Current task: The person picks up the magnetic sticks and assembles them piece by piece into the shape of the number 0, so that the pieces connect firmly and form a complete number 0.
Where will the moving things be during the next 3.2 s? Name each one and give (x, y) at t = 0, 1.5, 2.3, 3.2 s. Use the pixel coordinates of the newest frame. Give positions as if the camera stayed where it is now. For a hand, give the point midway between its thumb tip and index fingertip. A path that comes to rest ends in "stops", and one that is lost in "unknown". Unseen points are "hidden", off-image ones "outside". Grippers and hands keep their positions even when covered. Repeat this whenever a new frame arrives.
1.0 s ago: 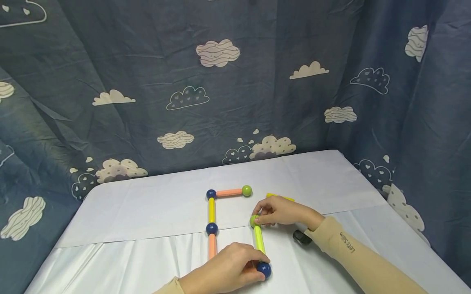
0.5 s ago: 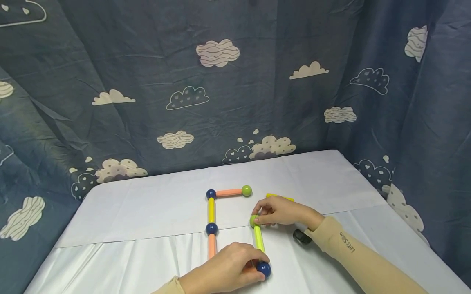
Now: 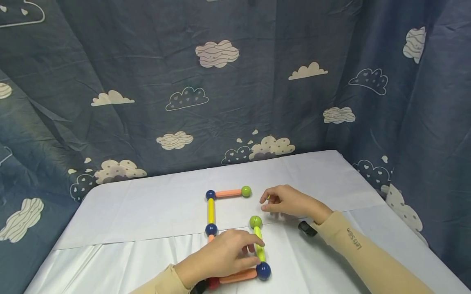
yellow magnetic stick: hidden (280, 200) (263, 199) (251, 204)
left hand: (268, 252) (244, 190) stops
right hand: (268, 206) (285, 200) (270, 200) (257, 206)

